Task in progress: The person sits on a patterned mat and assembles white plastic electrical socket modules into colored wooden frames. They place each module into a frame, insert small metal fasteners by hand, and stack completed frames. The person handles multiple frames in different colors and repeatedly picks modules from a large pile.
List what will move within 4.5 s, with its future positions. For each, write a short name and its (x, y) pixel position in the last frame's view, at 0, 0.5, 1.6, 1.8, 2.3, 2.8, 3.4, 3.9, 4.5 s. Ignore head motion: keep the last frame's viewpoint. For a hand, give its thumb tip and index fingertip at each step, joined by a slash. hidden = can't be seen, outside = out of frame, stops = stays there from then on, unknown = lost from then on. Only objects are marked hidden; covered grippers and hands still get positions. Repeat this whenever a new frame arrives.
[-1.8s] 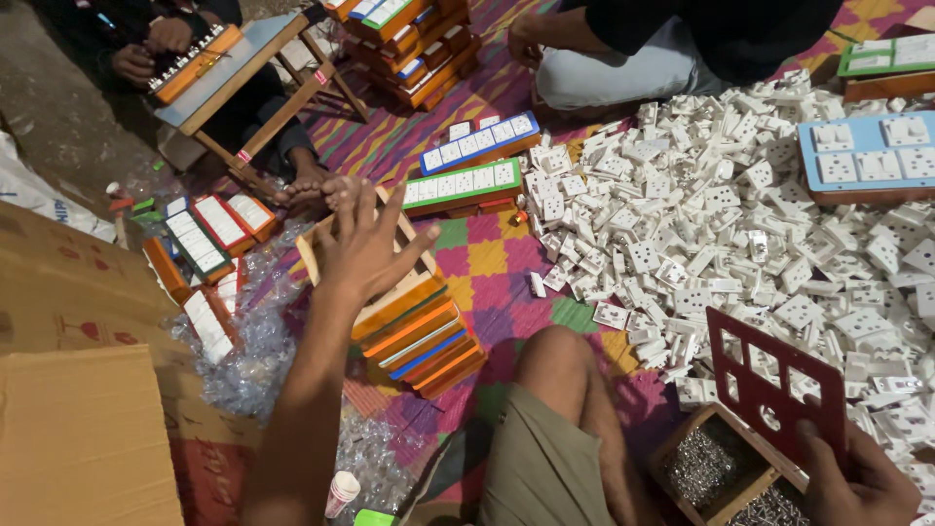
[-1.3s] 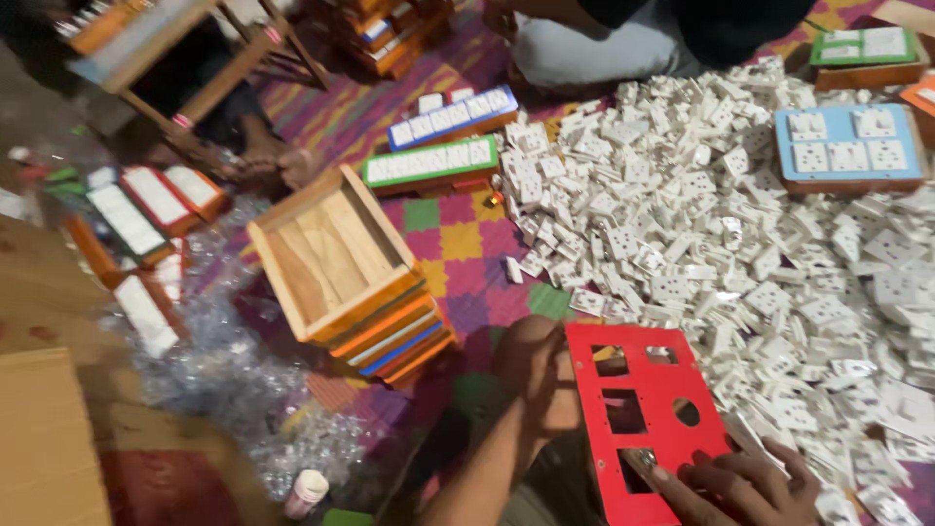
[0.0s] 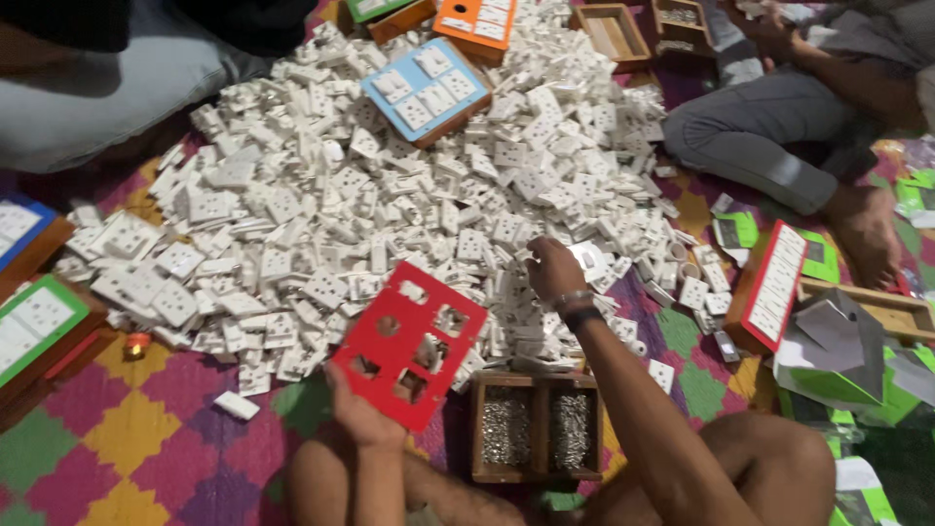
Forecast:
red faceplate with cutouts: (409, 345) (454, 352) (473, 366) (481, 362) (496, 372) (511, 372) (494, 368) (474, 367) (522, 388)
white switch module: hidden hidden (433, 374) (440, 369) (457, 380) (473, 385) (455, 380) (436, 379) (488, 393)
left hand: (323, 364)/(360, 324) (381, 351)/(413, 317) (429, 356)/(435, 324) (435, 357)/(446, 328) (452, 366)/(455, 334) (473, 374)/(472, 344) (444, 359)/(459, 337) (430, 364)/(445, 340) (476, 378)/(492, 347)
right hand: (513, 248)/(516, 232) (531, 276)/(530, 266) (563, 427)/(561, 421) (566, 419)/(567, 410) (541, 424)/(554, 431) (496, 406)/(488, 399) (519, 398)/(527, 404) (566, 417)/(570, 411) (516, 391)/(510, 380)

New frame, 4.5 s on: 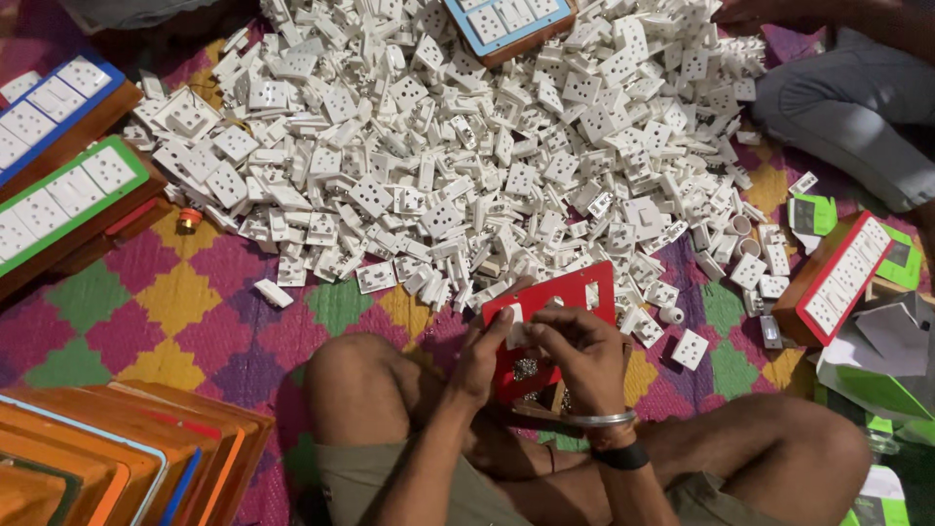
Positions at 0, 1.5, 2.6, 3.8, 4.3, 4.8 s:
red faceplate with cutouts: (549, 327) (600, 293) (494, 241) (517, 249) stops
white switch module: (514, 326) (543, 308) (489, 290) (506, 301) stops
left hand: (506, 309)/(526, 283) (529, 351)/(540, 303) (485, 303)/(478, 279) (504, 315)/(497, 294) stops
right hand: (543, 329)/(539, 318) (639, 284)/(638, 271) (520, 379)/(513, 364) (549, 317)/(546, 312) (530, 316)/(526, 313) (528, 316)/(530, 313)

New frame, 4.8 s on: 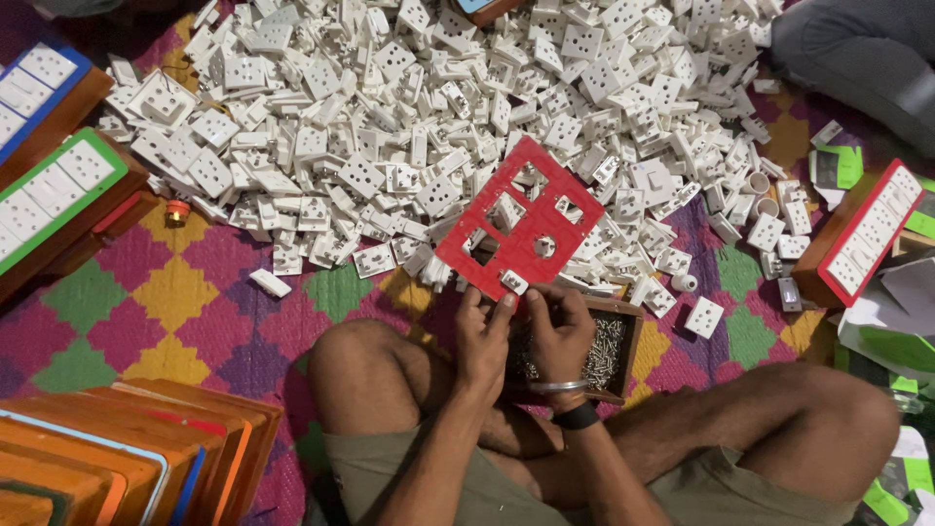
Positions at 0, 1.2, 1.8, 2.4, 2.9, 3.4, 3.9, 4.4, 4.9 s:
red faceplate with cutouts: (522, 219) (509, 224) (530, 232) (553, 237) (553, 238) (564, 239) (580, 280) (477, 264) (478, 268)
white switch module: (514, 282) (503, 277) (520, 282) hidden hidden hidden (510, 285) (421, 264) (434, 264)
left hand: (511, 297)/(502, 272) (503, 290)/(494, 267) (516, 296)/(512, 276) (524, 307)/(522, 301) (523, 314)/(524, 296) (528, 315)/(523, 312) (514, 296)/(517, 284) (406, 268)/(437, 250) (417, 257)/(448, 242)
right hand: (534, 292)/(536, 289) (522, 356)/(515, 348) (540, 343)/(539, 334) (542, 284)/(539, 279) (536, 282)/(542, 282) (550, 278)/(561, 277) (614, 281)/(606, 270) (605, 247)/(585, 260) (595, 191)/(613, 161)

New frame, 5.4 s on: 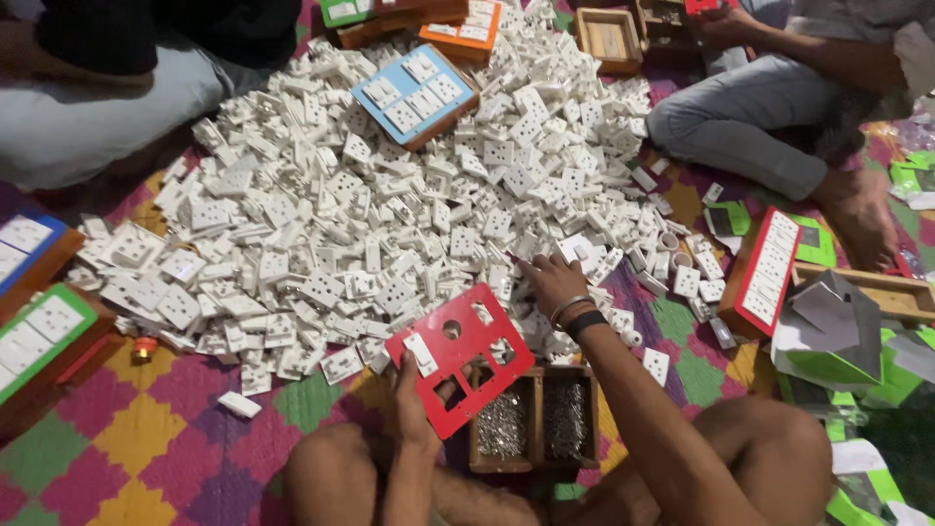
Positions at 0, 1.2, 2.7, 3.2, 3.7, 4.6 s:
red faceplate with cutouts: (460, 359) (489, 369) (496, 372) (496, 374) (502, 381) (482, 373)
white switch module: (421, 355) (449, 364) (453, 364) (455, 365) (457, 371) (438, 364)
white switch module: hidden (529, 322) (533, 332) (535, 334) (542, 341) (518, 331)
left hand: (404, 351)/(419, 333) (429, 361)/(457, 340) (435, 359)/(457, 343) (439, 361)/(467, 348) (440, 369)/(473, 356) (421, 361)/(443, 344)
right hand: (532, 277)/(508, 251) (523, 338)/(535, 320) (564, 360)/(559, 352) (553, 355)/(550, 347) (548, 359)/(562, 335) (575, 386)/(577, 381)

